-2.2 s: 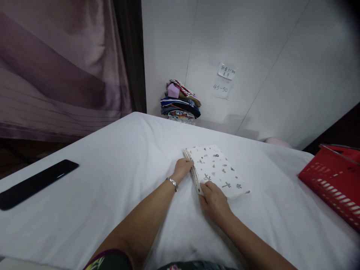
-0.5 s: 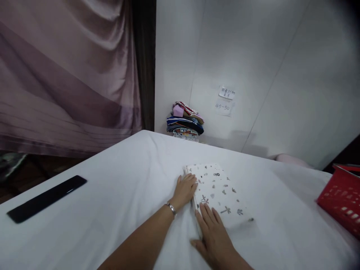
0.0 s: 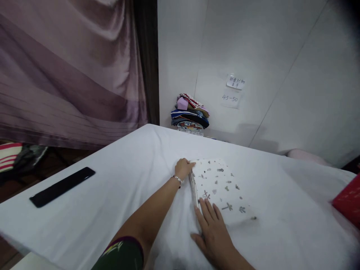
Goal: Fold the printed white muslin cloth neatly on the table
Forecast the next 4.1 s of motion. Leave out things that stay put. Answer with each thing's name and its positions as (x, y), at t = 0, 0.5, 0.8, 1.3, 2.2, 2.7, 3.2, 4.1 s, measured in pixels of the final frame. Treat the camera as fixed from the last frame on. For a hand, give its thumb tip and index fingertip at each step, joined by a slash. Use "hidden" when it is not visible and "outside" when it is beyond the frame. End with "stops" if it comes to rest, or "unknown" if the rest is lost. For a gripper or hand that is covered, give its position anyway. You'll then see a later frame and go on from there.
folded printed white muslin cloth: (218, 189) (218, 189) (219, 189) (219, 187) (217, 193) (218, 192) (241, 200) (242, 197)
left hand: (194, 163)/(189, 165) (192, 162)/(189, 164) (192, 162)/(189, 163) (208, 179)/(203, 168) (209, 179)/(203, 168) (196, 160)/(195, 160) (215, 205)/(208, 199) (207, 201)/(207, 203)
right hand: (197, 234)/(194, 208) (198, 234)/(193, 210) (198, 234)/(193, 211) (195, 237)/(194, 210) (244, 199)/(245, 193) (245, 203)/(247, 193) (252, 182)/(250, 173) (216, 195)/(214, 198)

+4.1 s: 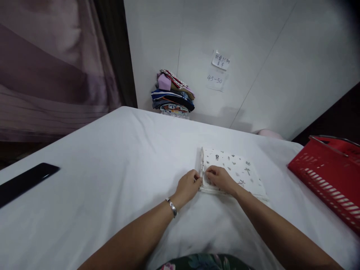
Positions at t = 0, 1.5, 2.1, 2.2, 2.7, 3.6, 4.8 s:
left hand: (200, 179)/(200, 181) (200, 186)/(200, 187) (201, 189)/(200, 188) (202, 190)/(200, 188) (203, 191)/(200, 188) (200, 187)/(199, 189) (202, 162)/(201, 164)
right hand: (208, 173)/(206, 176) (207, 186)/(205, 187) (207, 187)/(204, 186) (205, 188)/(204, 188) stops

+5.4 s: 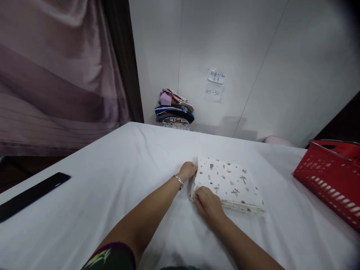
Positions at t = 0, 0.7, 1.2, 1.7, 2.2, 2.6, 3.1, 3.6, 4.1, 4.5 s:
left hand: (197, 168)/(196, 171) (200, 166)/(197, 170) (203, 168)/(201, 163) (204, 177)/(206, 170) (212, 184)/(213, 176) unknown
right hand: (197, 198)/(195, 198) (195, 198)/(192, 196) (195, 199)/(192, 196) (211, 204)/(205, 194) (267, 202)/(265, 203) (266, 208)/(261, 204) (272, 212)/(266, 210) (266, 213)/(263, 209) (266, 209)/(263, 207) (267, 212)/(263, 210)

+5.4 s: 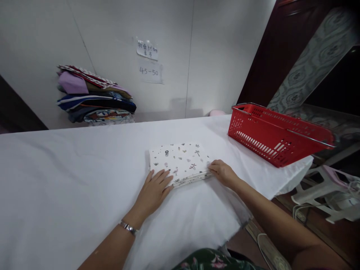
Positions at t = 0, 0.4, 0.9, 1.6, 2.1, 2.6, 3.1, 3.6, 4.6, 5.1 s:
folded printed white muslin cloth: (180, 164) (181, 164) (180, 165) (179, 165) (179, 165) (180, 165) (178, 166) (178, 167) (182, 165) (173, 172)
left hand: (171, 187)/(173, 178) (171, 187)/(174, 178) (170, 187)/(174, 179) (170, 188)/(175, 179) (164, 172)/(165, 170) (155, 162)/(151, 167) (153, 161)/(151, 162) (165, 155)/(158, 149) (160, 163)/(149, 163) (150, 163)/(139, 158)
right hand: (211, 169)/(208, 172) (215, 170)/(210, 170) (212, 169)/(207, 168) (186, 157)/(188, 149) (186, 158)/(188, 150) (180, 150)/(182, 143) unknown

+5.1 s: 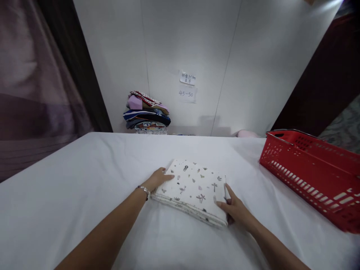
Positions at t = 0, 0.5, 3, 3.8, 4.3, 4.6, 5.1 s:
folded printed white muslin cloth: (194, 190) (192, 189) (180, 182) (182, 193) stops
right hand: (220, 198)/(227, 183) (204, 173)/(204, 166) (200, 168)/(200, 172) (177, 182)/(175, 181) (161, 189)/(163, 191) stops

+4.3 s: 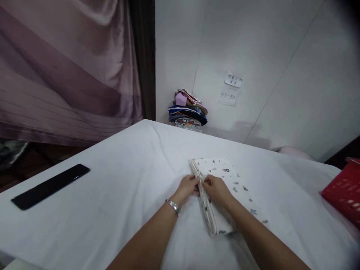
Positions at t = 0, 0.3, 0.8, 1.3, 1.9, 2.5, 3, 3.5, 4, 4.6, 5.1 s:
right hand: (204, 182)/(204, 185) (204, 183)/(204, 185) (204, 183)/(203, 186) (200, 167)/(200, 170) (198, 164)/(198, 167) (195, 166)/(197, 167) (195, 164)/(196, 166) (199, 168)/(194, 166) (196, 169)/(192, 167) (196, 168)/(191, 167) (195, 166)/(190, 163)

